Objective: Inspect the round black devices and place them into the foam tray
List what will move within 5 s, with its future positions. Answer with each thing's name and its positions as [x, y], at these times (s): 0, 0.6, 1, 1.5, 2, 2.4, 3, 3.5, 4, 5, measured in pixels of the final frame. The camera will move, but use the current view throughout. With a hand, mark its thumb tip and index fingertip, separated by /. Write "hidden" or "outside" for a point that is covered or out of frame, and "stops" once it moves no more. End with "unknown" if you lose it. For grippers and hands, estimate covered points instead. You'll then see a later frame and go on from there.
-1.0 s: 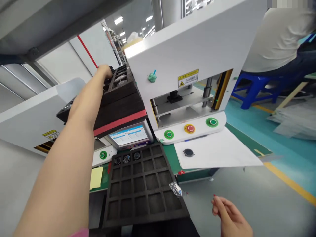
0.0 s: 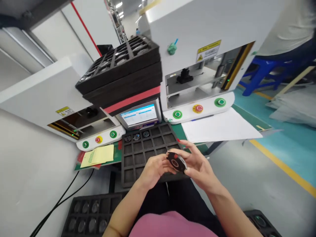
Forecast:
round black smartwatch body: [177, 162] [149, 179] [152, 181] [152, 183] [154, 180] [144, 166] [150, 169] [145, 166] [146, 168] [150, 133]
clear protective film with blue tab: [185, 157] [185, 157] [185, 157] [185, 157] [185, 157] [187, 157] [173, 171] [155, 172] [153, 172] hidden
left hand: [166, 160]/[179, 161] [152, 184]/[154, 180] [150, 185]/[152, 177] [152, 188]/[154, 179] [153, 183]/[156, 178] [146, 166]/[143, 169] [146, 165]/[154, 161] [138, 167]/[147, 159] [142, 167]/[149, 162] [160, 135]/[157, 132]
right hand: [185, 167]/[176, 143] [154, 181]/[159, 172] [159, 181]/[156, 175] [158, 181]/[157, 182] [165, 183]/[159, 179] [190, 157]/[200, 151] [171, 168]/[179, 154] [152, 170]/[162, 155] [153, 168]/[165, 153] [211, 170]/[219, 168]

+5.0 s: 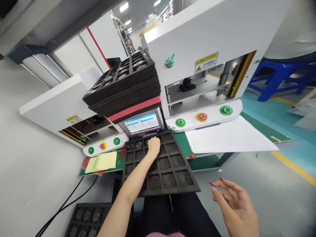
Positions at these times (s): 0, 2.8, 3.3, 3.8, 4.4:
round black smartwatch body: [153, 141] [160, 148] stops
round black smartwatch body: outside outside outside outside [157, 220]
left hand: [162, 144]/[159, 140] outside outside outside/[127, 232] [154, 221]/[163, 216]

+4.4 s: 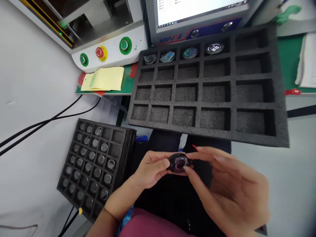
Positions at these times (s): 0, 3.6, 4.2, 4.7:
round black smartwatch body: [104, 147] [171, 159] [172, 178] [181, 195]
left hand: [171, 162]/[184, 156] [170, 162]/[176, 149] [173, 192]/[166, 157] [166, 178]/[187, 181]
right hand: [188, 168]/[211, 157] [232, 164]/[255, 156] [191, 184]/[200, 169] [191, 191]/[203, 163]

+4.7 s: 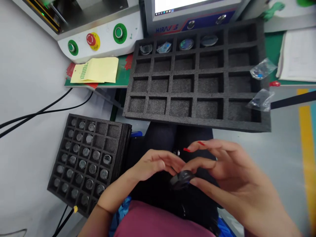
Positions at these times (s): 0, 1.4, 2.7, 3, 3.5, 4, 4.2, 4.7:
round black smartwatch body: [182, 180] [195, 174] [181, 159] [188, 164] [188, 165] [187, 174] [186, 172] [189, 177]
left hand: [167, 164]/[185, 167] [202, 200]/[204, 158] [190, 158]/[188, 163] [195, 170]/[203, 165] [194, 176]/[201, 171] [181, 158]/[191, 173] [178, 157]/[191, 176] [182, 161]/[194, 178]
right hand: [191, 175]/[204, 147] [199, 178]/[224, 182] [191, 169]/[217, 162] [195, 161]/[201, 152] [200, 164]/[201, 151] [186, 185]/[222, 167] [191, 189]/[222, 170] [198, 195]/[218, 171]

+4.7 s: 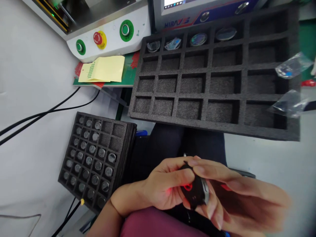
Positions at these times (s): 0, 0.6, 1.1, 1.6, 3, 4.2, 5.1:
round black smartwatch body: hidden [189, 159] [186, 156] [184, 155] [208, 176] [214, 188] [210, 159]
round black smartwatch body: [195, 187] [174, 100] [172, 89] stops
left hand: [188, 170]/[200, 188] [187, 100]/[184, 100] [196, 147]/[192, 145] [189, 162]/[190, 151] [207, 178]/[213, 184] [217, 226]/[219, 169] [203, 169]/[222, 149]
right hand: [205, 207]/[229, 187] [250, 166]/[277, 173] [277, 166]/[284, 172] [273, 168]/[278, 167] [209, 179]/[210, 154] [246, 203]/[236, 220] [248, 190]/[263, 191]

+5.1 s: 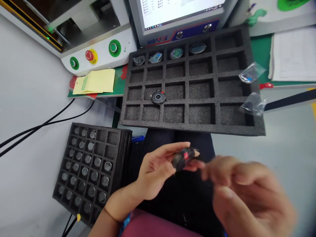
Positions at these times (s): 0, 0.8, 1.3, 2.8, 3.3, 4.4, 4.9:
round black smartwatch body: [183, 159] [188, 170] [187, 174] [178, 204] [175, 205] [189, 140] hidden
left hand: [178, 168]/[193, 149] [196, 178]/[198, 177] [196, 180]/[198, 180] [166, 180]/[187, 211] [166, 186]/[188, 202] [166, 119]/[178, 120] [153, 107]/[160, 94]
right hand: [214, 182]/[227, 182] [196, 172]/[190, 165] [203, 175]/[196, 165] [176, 216]/[211, 192] [180, 226]/[203, 205] [191, 149]/[208, 131] unknown

